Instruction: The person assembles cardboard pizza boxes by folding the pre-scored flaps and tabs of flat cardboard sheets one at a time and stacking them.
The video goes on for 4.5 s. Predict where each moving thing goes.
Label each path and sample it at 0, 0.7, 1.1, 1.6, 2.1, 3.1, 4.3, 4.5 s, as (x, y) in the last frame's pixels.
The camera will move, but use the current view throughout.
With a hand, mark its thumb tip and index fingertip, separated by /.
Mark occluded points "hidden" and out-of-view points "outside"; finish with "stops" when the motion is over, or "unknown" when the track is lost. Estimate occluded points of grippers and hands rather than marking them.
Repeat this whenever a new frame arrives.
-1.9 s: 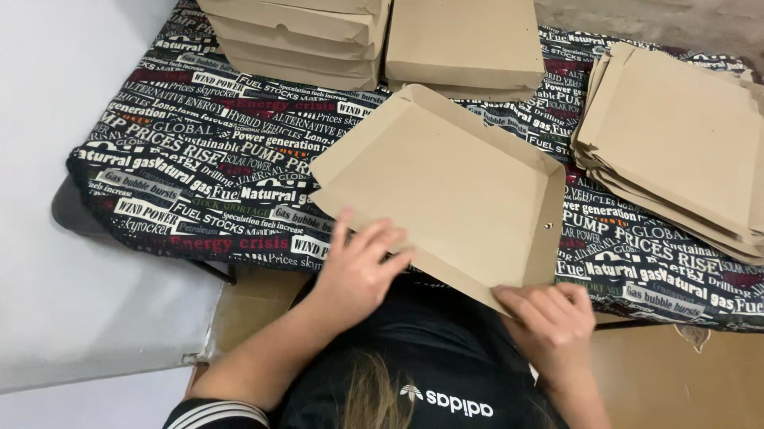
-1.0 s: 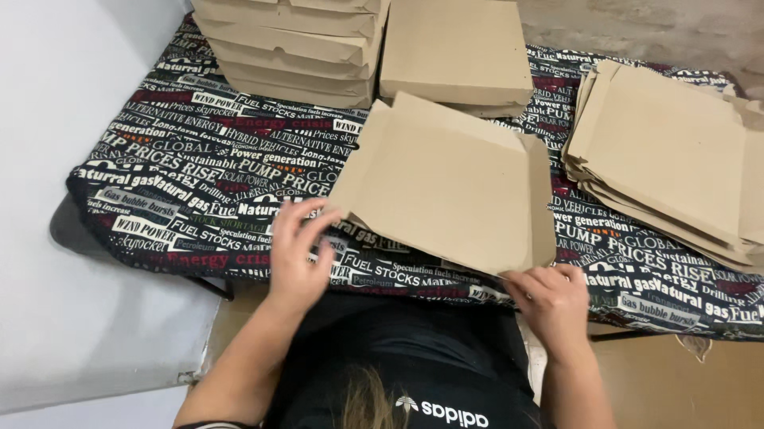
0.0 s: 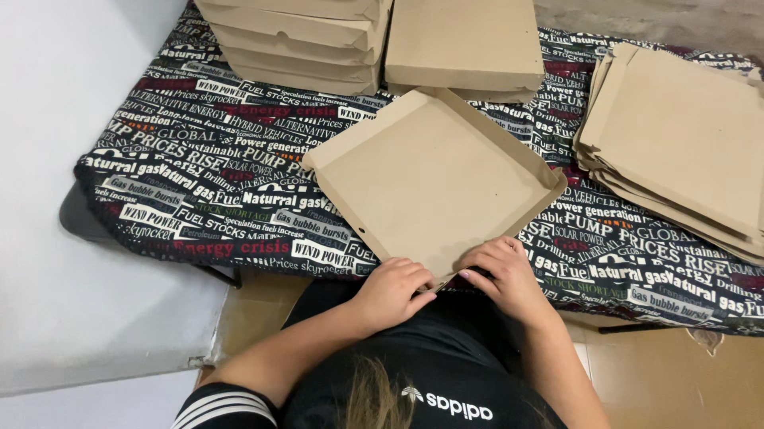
brown cardboard pizza box half: (432, 185) (452, 201) outside (716, 141) (689, 137) stops
brown cardboard pizza box half: (463, 36) (463, 36) (463, 36) (463, 36) (486, 34) (224, 125) (271, 135) (271, 135)
brown cardboard pizza box half: hidden hidden hidden hidden (491, 92) (505, 189) (491, 200) (485, 201)
left hand: (436, 296)/(431, 289) (443, 307)/(458, 304) (433, 204)/(438, 168) (441, 102)/(471, 68) (465, 81)/(479, 66) (154, 190)/(146, 184) (390, 245)/(396, 231) (422, 286)/(420, 281)
right hand: (456, 272)/(459, 269) (521, 250)/(505, 235) outside (638, 192)/(643, 171) (628, 193)/(641, 174) (504, 272)/(504, 264) (471, 292)/(472, 284) (460, 283)/(466, 282)

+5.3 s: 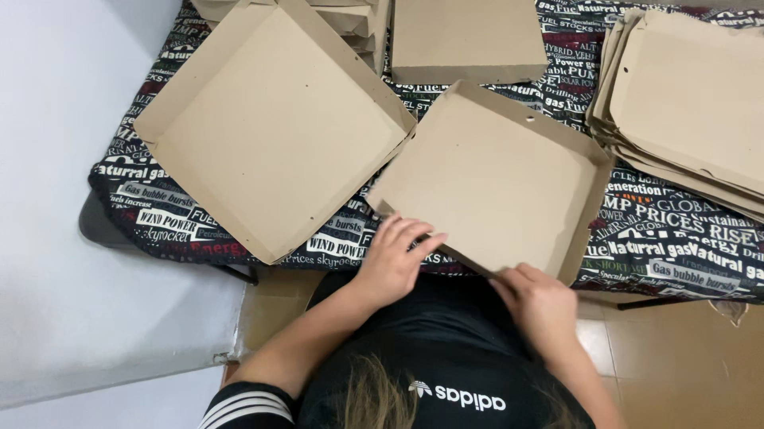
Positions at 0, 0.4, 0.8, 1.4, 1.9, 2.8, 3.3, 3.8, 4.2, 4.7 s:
brown cardboard pizza box half: (492, 185) (501, 193) (519, 187) (499, 187) (483, 186) (498, 187) (496, 186) (494, 180) (481, 169) (497, 170)
left hand: (415, 255)/(444, 234) (408, 234)/(418, 234) (438, 273)/(439, 261) (432, 256)/(433, 256) (444, 282)/(450, 279) (432, 271)/(429, 264) (417, 255)/(429, 244) (413, 236)/(416, 230) (426, 247)/(431, 248) (439, 277)/(430, 270)
right hand: (492, 280)/(500, 281) (503, 298)/(507, 293) (471, 270)/(471, 266) (481, 275)/(478, 271) (457, 305)/(459, 289) (496, 273)/(501, 265) (505, 279)/(497, 276) (548, 281)/(565, 285) (484, 276)/(486, 264) (469, 265)/(476, 261)

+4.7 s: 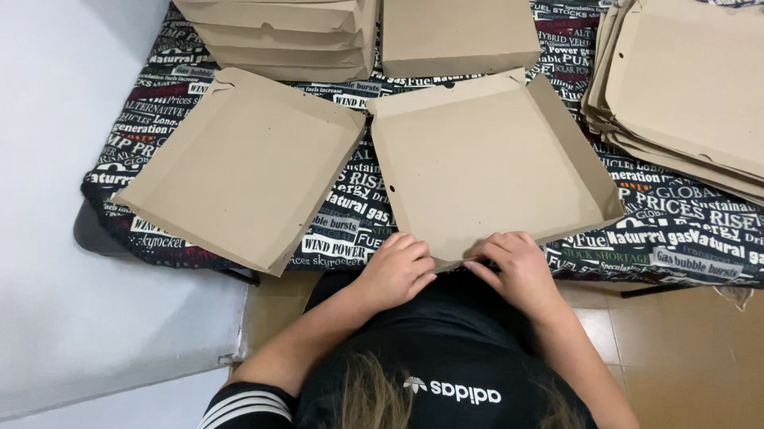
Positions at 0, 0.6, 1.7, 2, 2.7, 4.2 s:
brown cardboard pizza box half: (245, 169) (245, 169) (269, 169) (402, 166) (453, 181) (479, 174)
brown cardboard pizza box half: (489, 169) (495, 165) outside (718, 89) (628, 76) (628, 76)
left hand: (437, 276)/(429, 269) (440, 281)/(435, 278) (320, 239)/(337, 228) (353, 253)/(377, 247) (353, 220)/(364, 214) (386, 245)/(396, 233)
right hand: (467, 263)/(474, 258) (466, 276)/(461, 271) (719, 115)/(731, 99) (626, 162)/(640, 135) (498, 279)/(491, 274) (532, 254)/(536, 253)

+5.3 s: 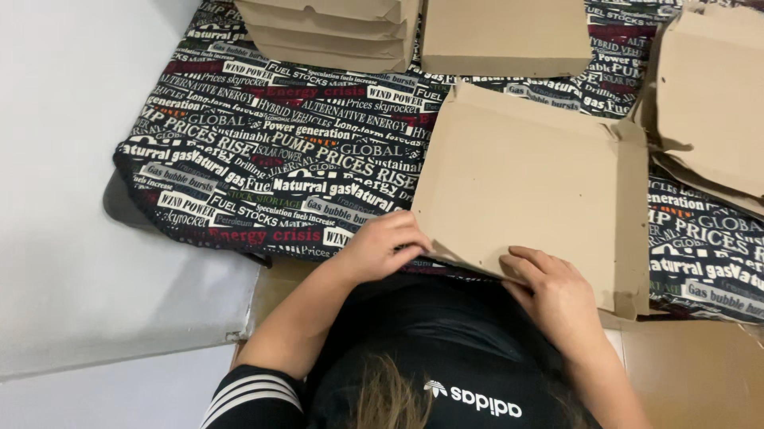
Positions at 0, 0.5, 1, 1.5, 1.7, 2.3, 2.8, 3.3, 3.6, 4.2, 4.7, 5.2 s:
brown cardboard pizza box half: (531, 193) outside outside outside outside stops
brown cardboard pizza box half: (505, 31) (505, 31) (505, 31) (505, 31) (505, 31) outside (556, 5) outside (252, 113) (311, 158) stops
brown cardboard pizza box half: hidden hidden hidden hidden hidden hidden (575, 71) (552, 162) (563, 192) (525, 196) (522, 206) (540, 189)
left hand: (425, 246)/(431, 250) (478, 274)/(499, 258) (474, 177)/(485, 155) (471, 74)/(517, 48) (477, 68)/(518, 41) (492, 26)/outside (510, 29)/(520, 18) outside (173, 165)/(164, 157) (441, 260)/(453, 259) (384, 176)/(394, 160) (428, 248)/(434, 236)
right hand: (512, 287)/(508, 263) outside outside (721, 197)/(723, 175) (714, 198)/(722, 175) (711, 196)/(718, 172) (665, 168)/(690, 141) (529, 259)/(540, 246) (570, 282)/(572, 274) (487, 292)/(485, 288) (550, 293)/(557, 291) (536, 271)/(544, 271)

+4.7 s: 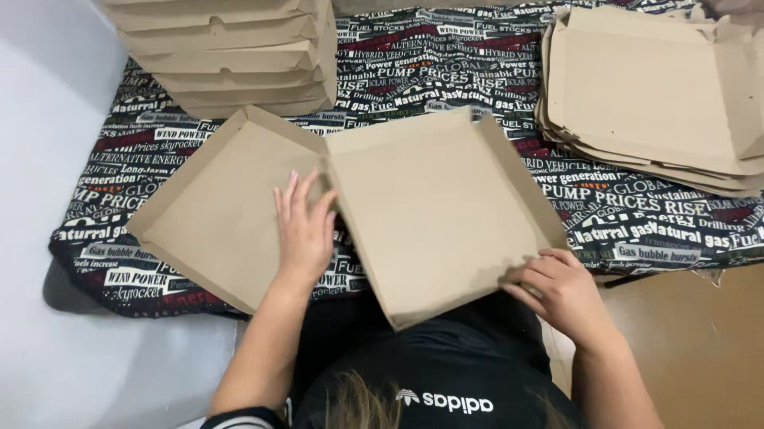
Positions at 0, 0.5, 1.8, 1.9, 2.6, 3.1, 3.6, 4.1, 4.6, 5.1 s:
brown cardboard pizza box half: (233, 209) (233, 209) (233, 209) (233, 209) (238, 205) (386, 182) (456, 182) (420, 206) (445, 201) (444, 204)
brown cardboard pizza box half: (442, 214) (457, 196) (460, 185) (461, 185) (727, 65) (649, 81) (597, 107) stops
left hand: (329, 210)/(335, 194) (388, 268)/(391, 256) (404, 274)/(404, 273) (402, 278)/(401, 268) (342, 244)/(325, 208) (377, 277)/(397, 272) (336, 219)/(342, 197) (331, 246)/(339, 232) (341, 257)/(347, 253) (390, 260)/(396, 259)
right hand: (504, 285)/(510, 282) (490, 268)/(498, 266) (459, 270)/(468, 266) (462, 271)/(472, 267) (728, 197)/(728, 190) (632, 162)/(626, 147) (490, 256)/(493, 254) (520, 266)/(496, 250) (469, 291)/(476, 278) (444, 317)/(436, 283)

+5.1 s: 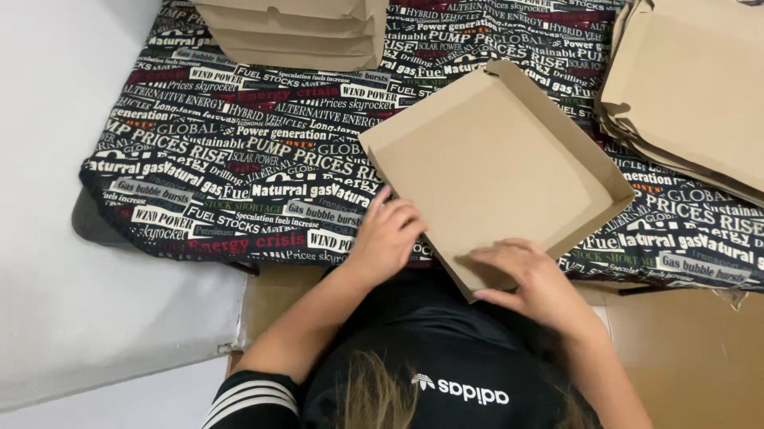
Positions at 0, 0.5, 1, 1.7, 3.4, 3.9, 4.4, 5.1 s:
brown cardboard pizza box half: (495, 176) (498, 163) (485, 152) (502, 158) hidden (688, 42) stops
brown cardboard pizza box half: hidden hidden hidden hidden hidden hidden outside (479, 194)
left hand: (420, 229)/(425, 230) (459, 292)/(457, 276) (420, 242)/(441, 221) (424, 253)/(430, 241) (393, 7)/outside outside outside outside
right hand: (470, 294)/(467, 259) (471, 257)/(475, 256) (493, 263)/(497, 262) (480, 242)/(484, 240) unknown

